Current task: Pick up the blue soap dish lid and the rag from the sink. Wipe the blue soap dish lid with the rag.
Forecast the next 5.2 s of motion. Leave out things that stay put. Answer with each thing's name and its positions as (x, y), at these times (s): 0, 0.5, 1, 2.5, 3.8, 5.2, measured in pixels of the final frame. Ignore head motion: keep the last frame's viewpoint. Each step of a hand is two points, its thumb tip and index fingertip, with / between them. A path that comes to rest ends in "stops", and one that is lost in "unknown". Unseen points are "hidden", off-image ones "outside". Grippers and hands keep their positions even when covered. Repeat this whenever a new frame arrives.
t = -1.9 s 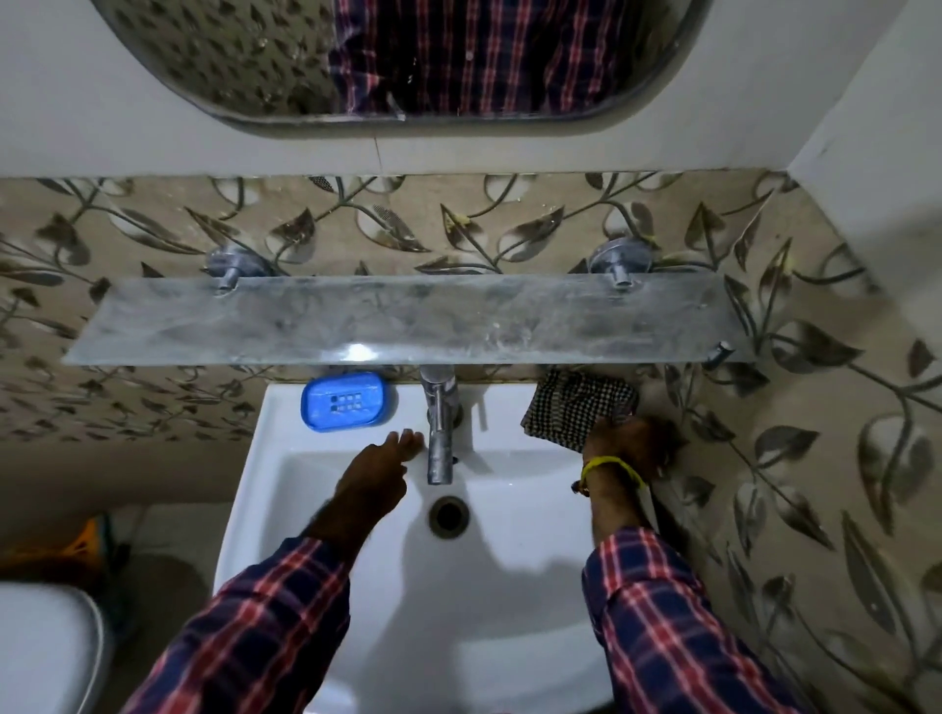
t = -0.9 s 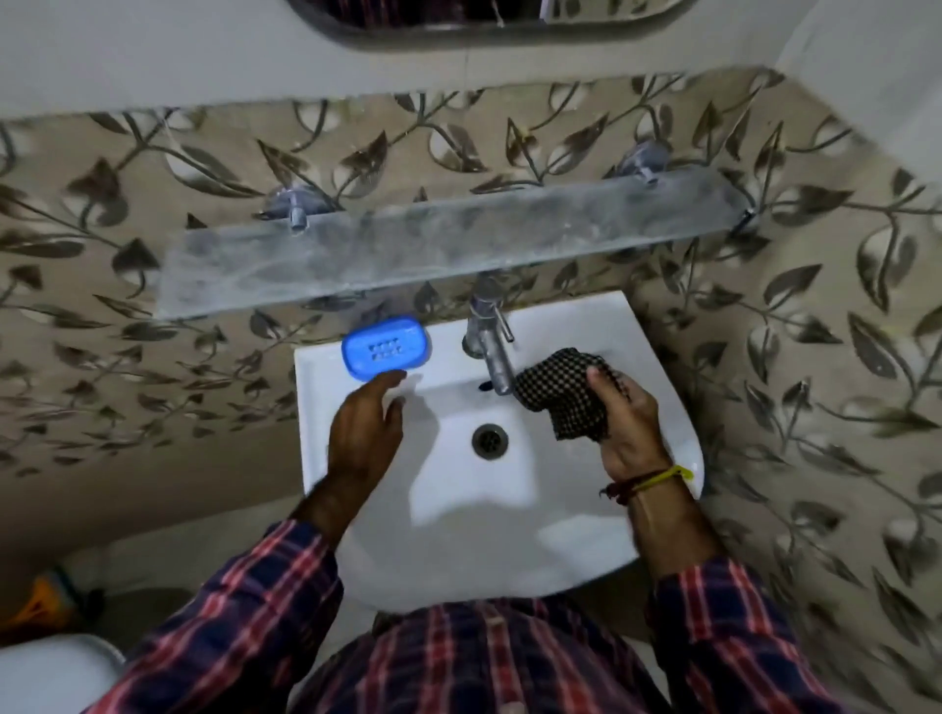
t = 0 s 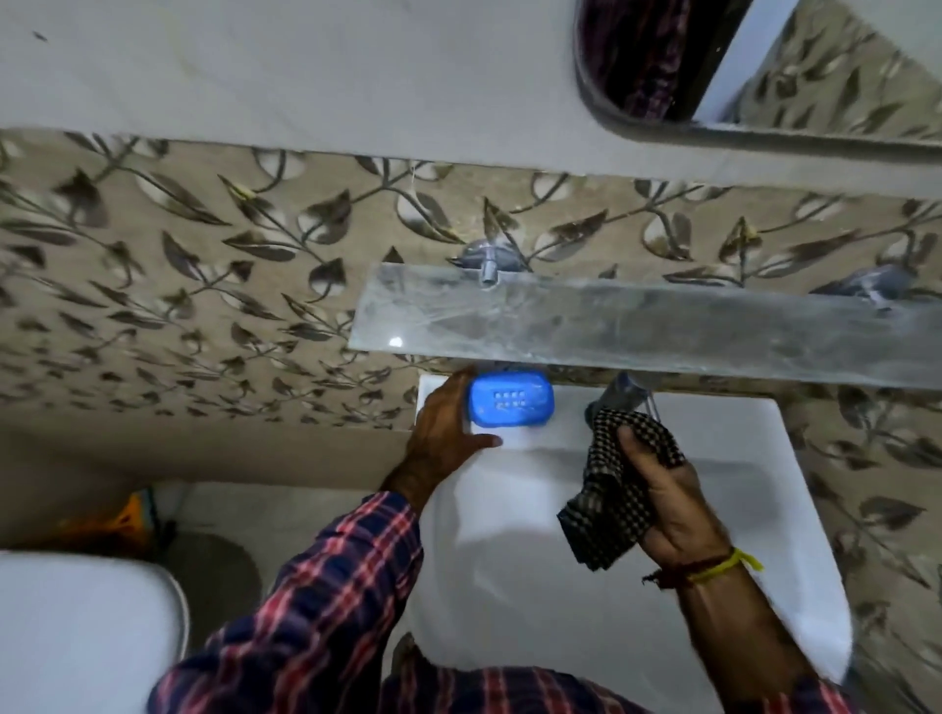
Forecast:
blue soap dish lid: (511, 399) (518, 400) (547, 415) (593, 514) (586, 463) (589, 512)
black and white checkered rag: (612, 486) (602, 468) (641, 480) (646, 556) (634, 575) (645, 576)
left hand: (503, 444)/(468, 374) (516, 431)/(486, 391) (544, 452)/(520, 387) (618, 487)/(622, 454) (584, 434)/(606, 409) (601, 499)/(606, 463)
right hand: (617, 436)/(605, 420) (596, 424)/(588, 421) (633, 438)/(640, 424) (631, 495)/(615, 487) (603, 530)/(598, 512) (611, 528)/(595, 505)

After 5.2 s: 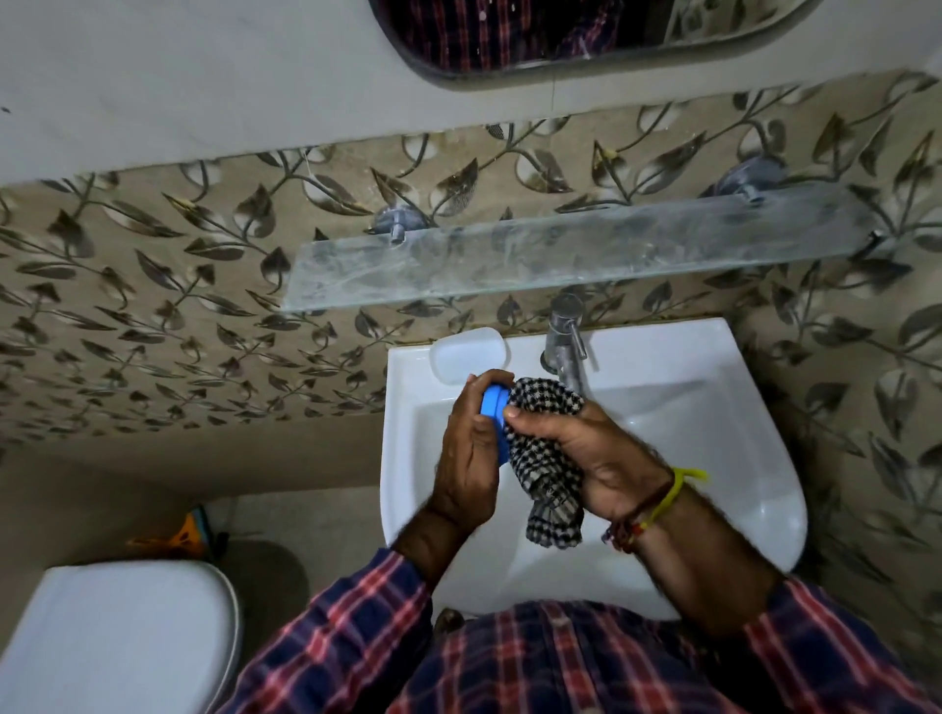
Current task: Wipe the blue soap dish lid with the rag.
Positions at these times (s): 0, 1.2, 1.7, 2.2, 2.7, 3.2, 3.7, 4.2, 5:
blue soap dish lid: (496, 415) (489, 392) (486, 392) (509, 387) (485, 397) (501, 418) (476, 402) (490, 443) (493, 430)
black and white checkered rag: (546, 459) (531, 463) (533, 471) (561, 435) (533, 448) (540, 433) (540, 451) (502, 418) (491, 433)
left hand: (485, 393)/(507, 373) (450, 321)/(506, 356) (450, 303)/(504, 348) (514, 433)/(488, 359) (478, 391)/(491, 345) (499, 371)/(496, 346) (425, 356)/(501, 357) (454, 387)/(505, 382) (454, 385)/(506, 378)
right hand: (502, 418)/(495, 406) (485, 433)/(486, 428) (486, 446)/(493, 440) (515, 406)/(508, 394) (489, 400)/(482, 388) (504, 378)/(514, 367) (498, 415)/(502, 410) (496, 428)/(481, 390) (505, 455)/(468, 395)

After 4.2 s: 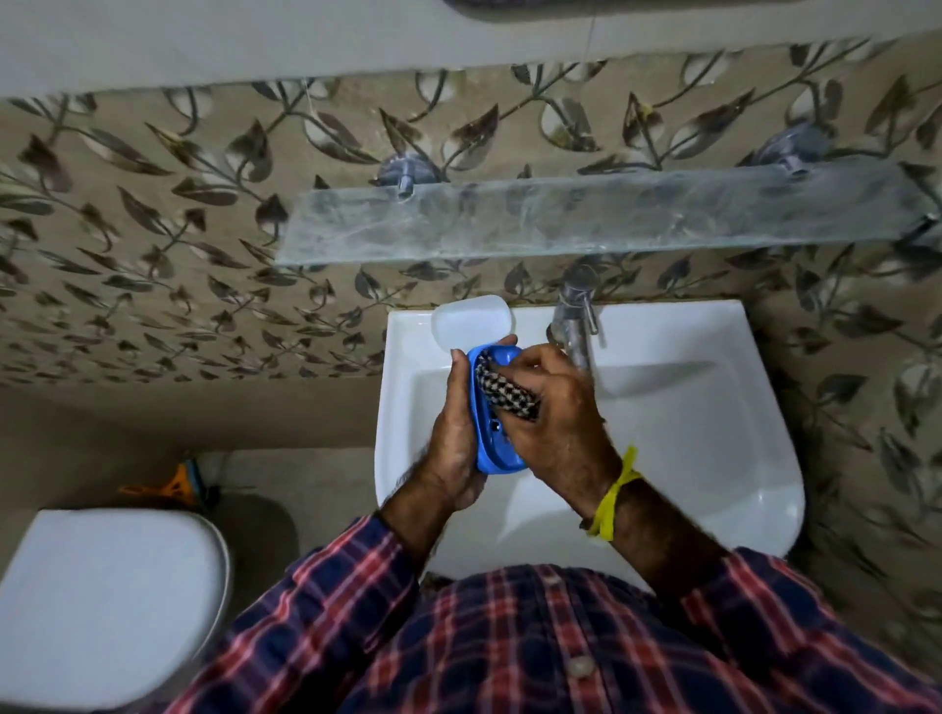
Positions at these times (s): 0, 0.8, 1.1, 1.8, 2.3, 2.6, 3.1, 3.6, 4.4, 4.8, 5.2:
blue soap dish lid: (493, 417) (496, 404) (492, 384) (485, 395) (475, 386) (485, 404) (492, 439) (473, 430) (467, 413) (473, 407) (477, 414)
black and white checkered rag: (508, 392) (496, 407) (490, 427) (508, 451) (489, 443) (496, 431) (499, 416) (496, 422) (489, 437) (503, 440) (509, 483)
left hand: (459, 357)/(511, 354) (458, 354)/(513, 350) (451, 342)/(508, 340) (441, 340)/(497, 337) (431, 343)/(494, 341) (447, 363)/(504, 360) (455, 378)/(515, 381) (444, 372)/(489, 361) (445, 362)/(478, 349) (448, 357)/(482, 344) (459, 362)/(495, 355)
right hand: (501, 401)/(487, 361) (509, 430)/(474, 366) (508, 441)/(464, 388) (533, 481)/(491, 451) (501, 452)/(468, 419) (504, 444)/(478, 400) (514, 440)/(495, 380) (512, 432)/(491, 376) (495, 441)/(474, 396) (505, 444)/(481, 406) (507, 477)/(480, 469)

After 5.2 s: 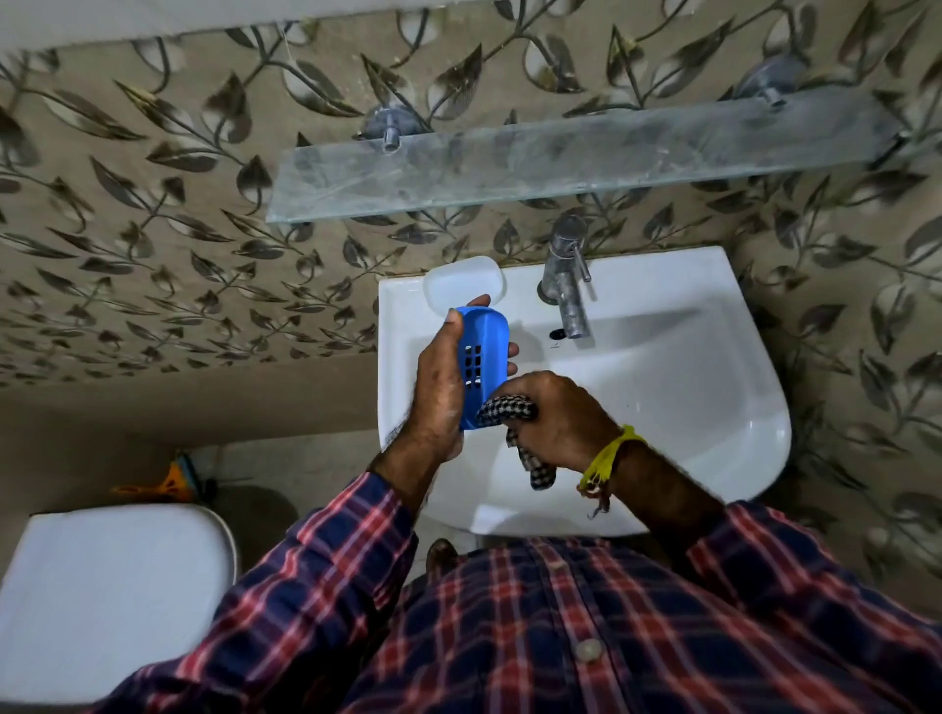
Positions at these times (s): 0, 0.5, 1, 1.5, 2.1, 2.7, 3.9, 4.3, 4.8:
blue soap dish lid: (480, 364) (468, 348) (479, 329) (456, 339) (440, 337) (445, 338) (428, 329) (440, 346) (434, 332)
black and white checkered rag: (515, 427) (529, 375) (532, 366) (497, 362) (484, 332) (485, 322) (472, 339) (489, 337) (484, 332)
left hand: (458, 313)/(492, 305) (441, 290)/(478, 281) (505, 311)/(490, 285) (483, 346)/(490, 342) (455, 332)/(459, 318) (456, 330)/(459, 307) (443, 343)/(444, 323) (437, 349)/(435, 342) (435, 343)/(427, 330)
right hand: (513, 421)/(486, 415) (544, 384)/(505, 360) (541, 362)/(518, 340) (503, 362)/(474, 323) (488, 348)/(458, 290) (487, 329)/(462, 271) (480, 327)/(454, 291) (495, 325)/(470, 289) (490, 321)/(465, 286)

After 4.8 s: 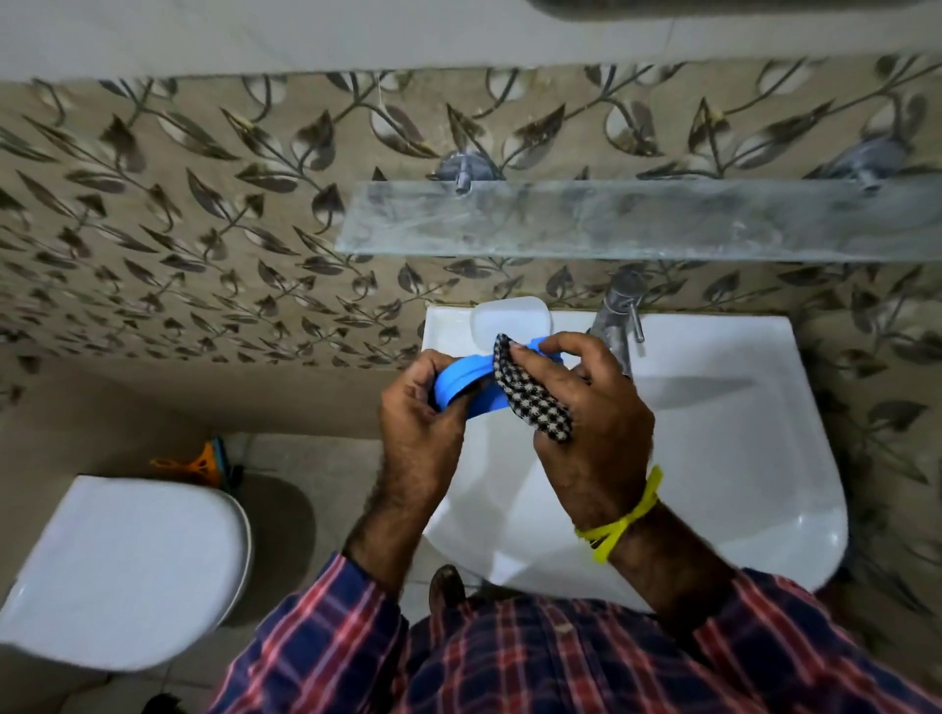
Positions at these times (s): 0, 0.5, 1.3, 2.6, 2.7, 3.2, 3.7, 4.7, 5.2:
blue soap dish lid: (478, 380) (471, 390) (476, 387) (463, 376) (477, 393) (455, 378) (481, 403) (469, 389) (483, 392)
black and white checkered rag: (530, 392) (513, 394) (523, 366) (499, 391) (514, 394) (502, 397) (505, 379) (511, 398) (531, 385)
left hand: (477, 389)/(472, 378) (479, 399)/(482, 383) (478, 384)/(463, 382) (489, 372)/(493, 362) (486, 388)/(492, 374) (468, 373)/(463, 358) (492, 393)/(491, 373) (471, 383)/(460, 379) (481, 377)/(464, 373)
right hand: (538, 383)/(517, 341) (541, 400)/(507, 350) (538, 357)/(520, 324) (511, 369)/(493, 331) (524, 375)/(502, 332) (520, 382)/(486, 342) (520, 372)/(495, 328) (530, 407)/(499, 343) (556, 384)/(525, 341)

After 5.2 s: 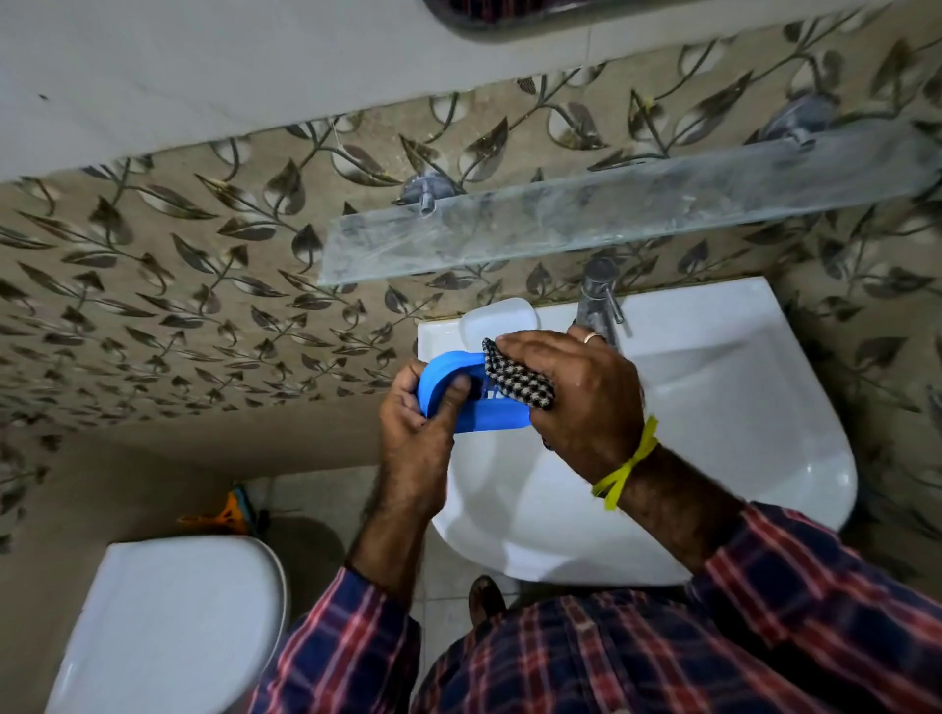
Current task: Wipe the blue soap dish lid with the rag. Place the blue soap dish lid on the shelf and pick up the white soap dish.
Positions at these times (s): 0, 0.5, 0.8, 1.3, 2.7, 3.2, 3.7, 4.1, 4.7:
blue soap dish lid: (474, 393) (479, 383) (482, 378) (466, 369) (525, 240) (544, 205) stops
black and white checkered rag: (517, 378) (534, 367) (544, 366) (576, 387) (619, 405) (616, 363) (625, 387) (625, 406) (643, 410)
white soap dish: (499, 319) (499, 319) (499, 319) (499, 319) (499, 319) (499, 319) (499, 319) (494, 325) (548, 372)
left hand: (470, 379)/(453, 378) (476, 379)/(457, 375) (481, 376)/(461, 374) (456, 369)/(435, 365) (528, 294)/(462, 228) (536, 241)/(485, 182) (498, 338)/(471, 312) (510, 366)/(463, 310) (501, 389)/(539, 377)
right hand: (538, 373)/(504, 338) (547, 374)/(516, 313) (553, 368)/(535, 306) (576, 375)/(557, 333) (607, 362)/(613, 365) (601, 316)/(610, 310) (607, 349)/(615, 348) (611, 368)/(618, 365) (637, 371)/(644, 365)

